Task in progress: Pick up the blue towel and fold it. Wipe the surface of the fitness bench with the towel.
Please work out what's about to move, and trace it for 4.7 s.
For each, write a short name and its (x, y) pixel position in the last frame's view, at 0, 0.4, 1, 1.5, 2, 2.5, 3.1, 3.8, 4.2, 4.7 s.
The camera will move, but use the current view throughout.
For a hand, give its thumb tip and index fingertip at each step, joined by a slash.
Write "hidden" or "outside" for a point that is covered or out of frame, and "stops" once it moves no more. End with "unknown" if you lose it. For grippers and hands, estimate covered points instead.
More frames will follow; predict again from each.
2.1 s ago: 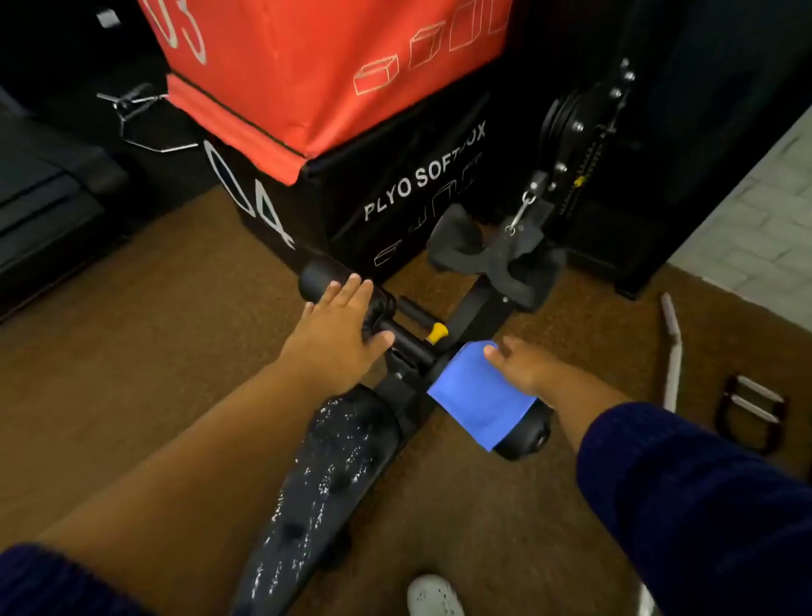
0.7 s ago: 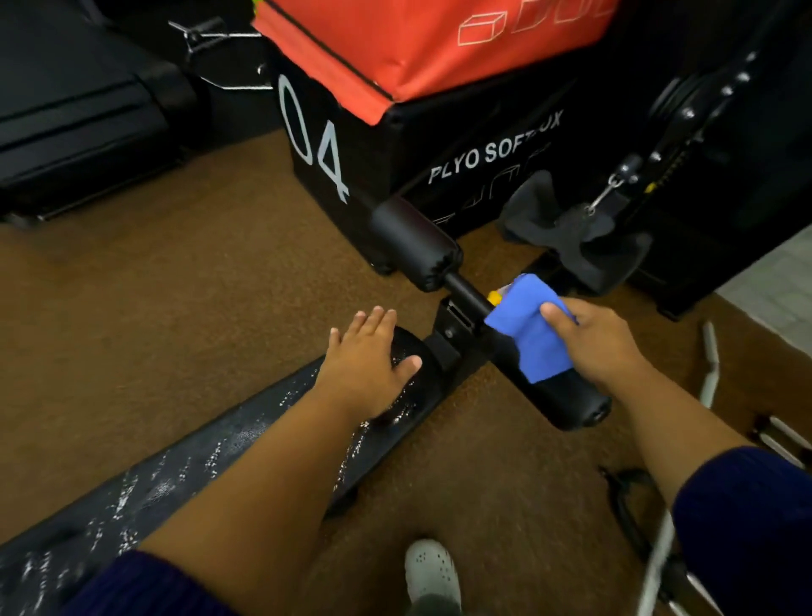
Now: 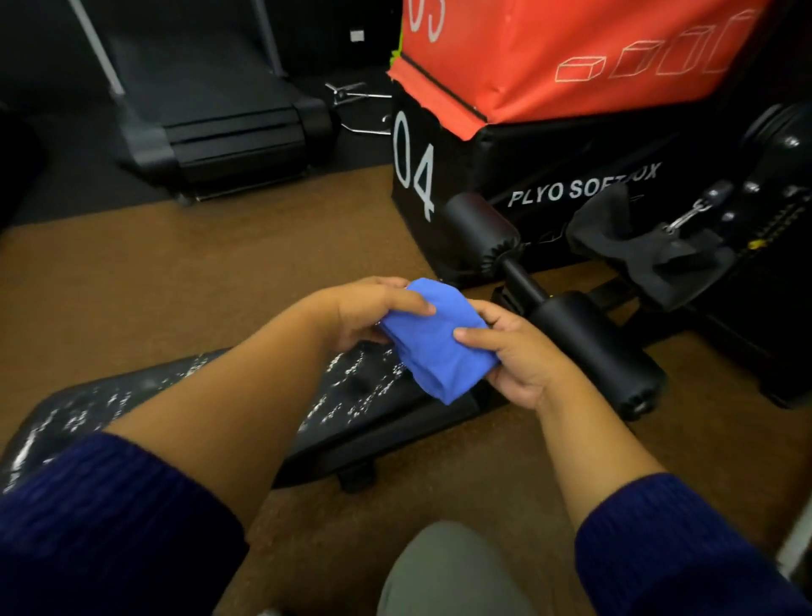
blue towel: (439, 339) (410, 376) (391, 374) (459, 377) (464, 312) (436, 302) (423, 303) (422, 320) (436, 329) (447, 327)
left hand: (435, 312)/(438, 303) (398, 357)/(398, 352) (334, 310)/(323, 296) (331, 316)/(340, 312) (349, 358)/(346, 327) (335, 384)/(325, 332) (327, 392)/(325, 333) stops
right hand: (452, 336)/(443, 307) (427, 346)/(407, 349) (421, 340)/(356, 337) (476, 356)/(431, 353) (466, 306)/(455, 298) (418, 311)/(430, 292) (419, 313)/(417, 297) (423, 339)/(416, 320) (446, 348)/(431, 332) (446, 347)/(438, 327)

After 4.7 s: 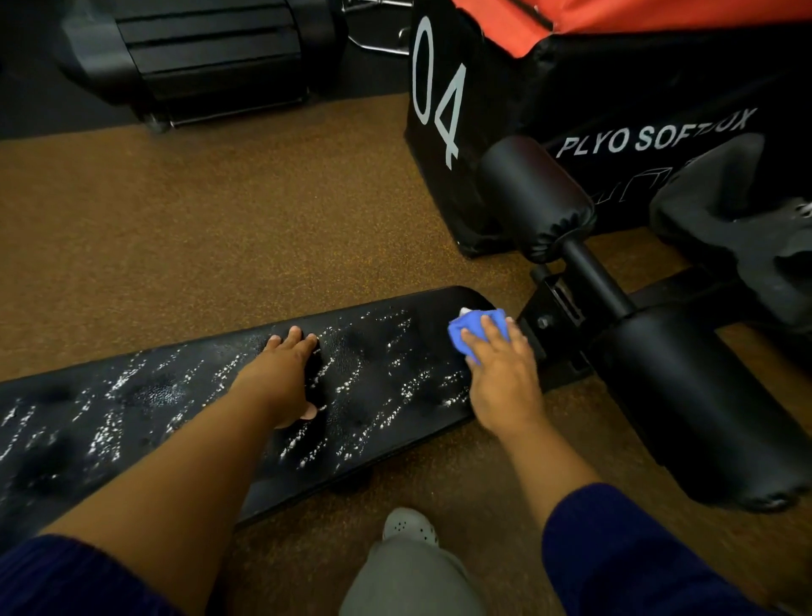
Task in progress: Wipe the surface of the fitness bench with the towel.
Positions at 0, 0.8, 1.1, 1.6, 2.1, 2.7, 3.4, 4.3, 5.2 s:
blue towel: (478, 330) (475, 386) (463, 399) (480, 344) (476, 319) (405, 292) (389, 306) (418, 361) (447, 365)
right hand: (475, 359)/(465, 330) (493, 421)/(469, 386) (474, 433)/(453, 395) (454, 371)/(459, 329) (471, 331)/(468, 306) (404, 296)/(402, 276) (380, 317)/(376, 294) (432, 381)/(414, 362) (451, 389)/(438, 363)

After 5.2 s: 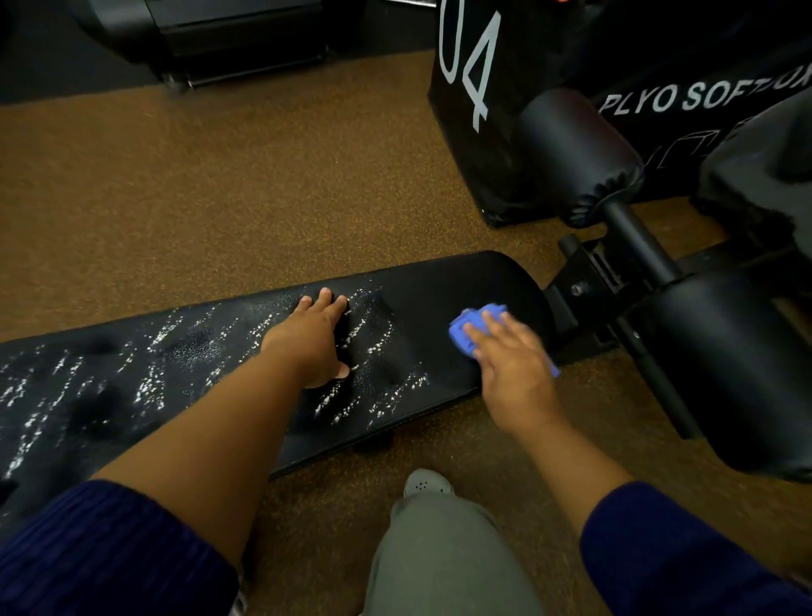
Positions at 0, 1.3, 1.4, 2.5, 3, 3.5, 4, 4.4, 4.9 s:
blue towel: (480, 329) (437, 274) (455, 256) (472, 253) (400, 267) (397, 298) (382, 361) (398, 380) (462, 361)
left hand: (343, 369)/(342, 289) (344, 370)/(335, 286) (345, 368)/(318, 285) (313, 365)/(276, 309) (317, 375)/(297, 311) (313, 385)/(295, 313) stops
right hand: (482, 353)/(469, 327) (445, 286)/(434, 266) (451, 274)/(450, 252) (478, 270)/(473, 251) (406, 278)/(394, 259) (393, 316)/(378, 292) (394, 384)/(368, 369) (421, 400)/(386, 387) (479, 383)/(448, 361)

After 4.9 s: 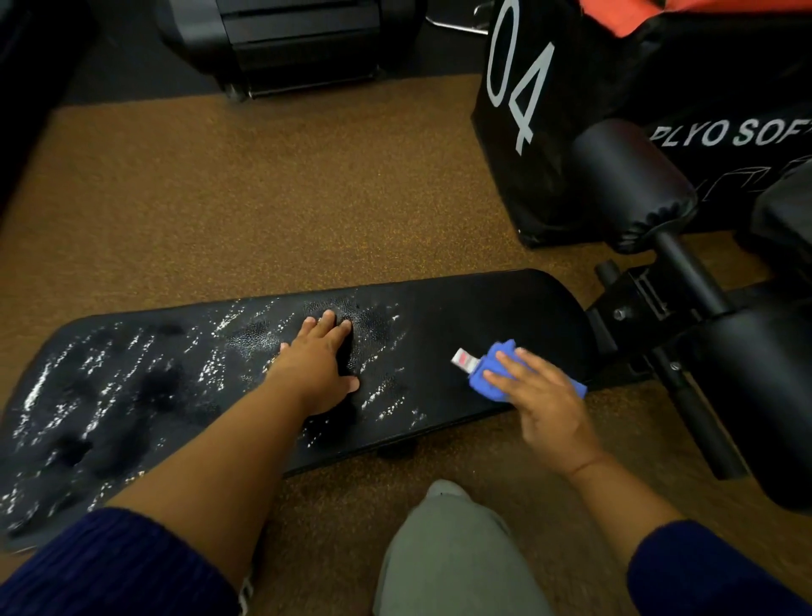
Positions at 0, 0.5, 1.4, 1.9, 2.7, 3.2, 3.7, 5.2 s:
blue towel: (504, 372) (456, 404) (493, 294) (471, 277) (383, 293) (414, 304) (428, 314) (395, 423)
left hand: (357, 378)/(346, 313) (356, 379)/(346, 313) (357, 378)/(346, 312) (356, 377)/(346, 310) (359, 377)/(346, 310) (332, 382)/(307, 328) (329, 398)/(310, 335) (332, 402)/(309, 333)
right hand: (520, 396)/(490, 371) (472, 429)/(438, 408) (508, 321)/(483, 287) (487, 273)/(467, 260) (393, 306)/(373, 287) (431, 324)/(405, 302) (429, 337)/(412, 310) (413, 443)/(380, 438)

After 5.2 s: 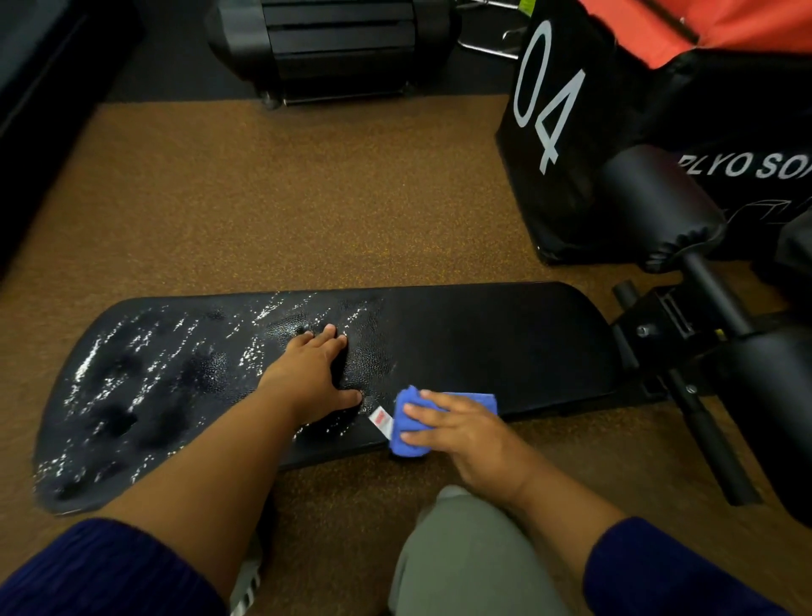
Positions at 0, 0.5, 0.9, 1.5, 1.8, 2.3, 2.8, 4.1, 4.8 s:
blue towel: (425, 419) (459, 371) (467, 310) (415, 283) (383, 284) (402, 292) (384, 313) (386, 415) (398, 336)
left hand: (364, 395)/(344, 328) (366, 395)/(344, 328) (365, 394)/(344, 326) (332, 381)/(312, 321) (327, 391)/(307, 328) stops
right hand: (442, 439)/(409, 432) (465, 398)/(443, 373) (472, 325)/(456, 301) (409, 290)/(402, 271) (393, 292)/(380, 279) (407, 314)/(391, 288) (391, 338)/(369, 319) (401, 434)/(369, 427) (402, 350)/(383, 336)

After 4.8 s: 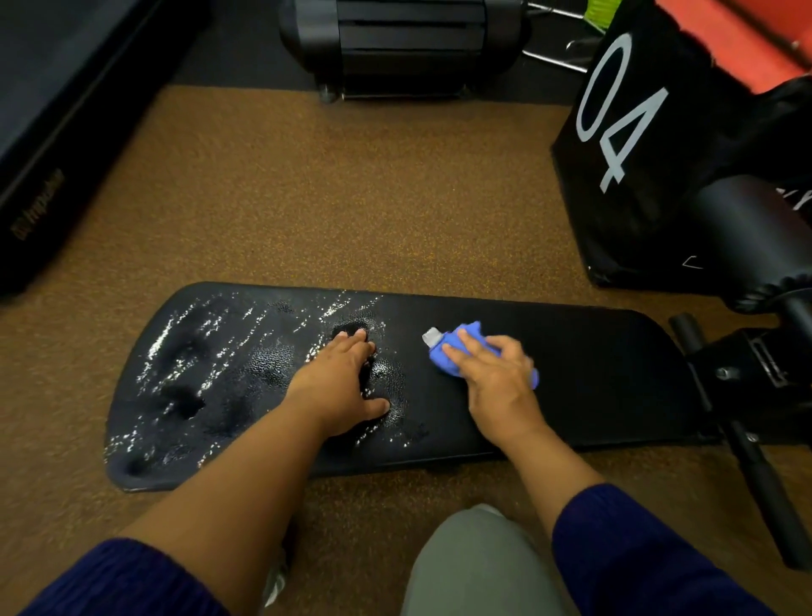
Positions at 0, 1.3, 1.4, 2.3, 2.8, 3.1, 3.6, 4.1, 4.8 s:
blue towel: (467, 351) (367, 291) (391, 289) (411, 314) (381, 374) (389, 373) (372, 427) (385, 453) (414, 363)
left hand: (392, 399)/(373, 331) (339, 385)/(314, 325) stops
right hand: (470, 366)/(451, 349) (374, 298)/(364, 282) (399, 297)/(393, 288) (412, 338)/(398, 314) (394, 400)/(364, 384) (395, 401)/(367, 376) (381, 453)/(351, 442) (399, 475)/(366, 474) (424, 384)/(408, 359)

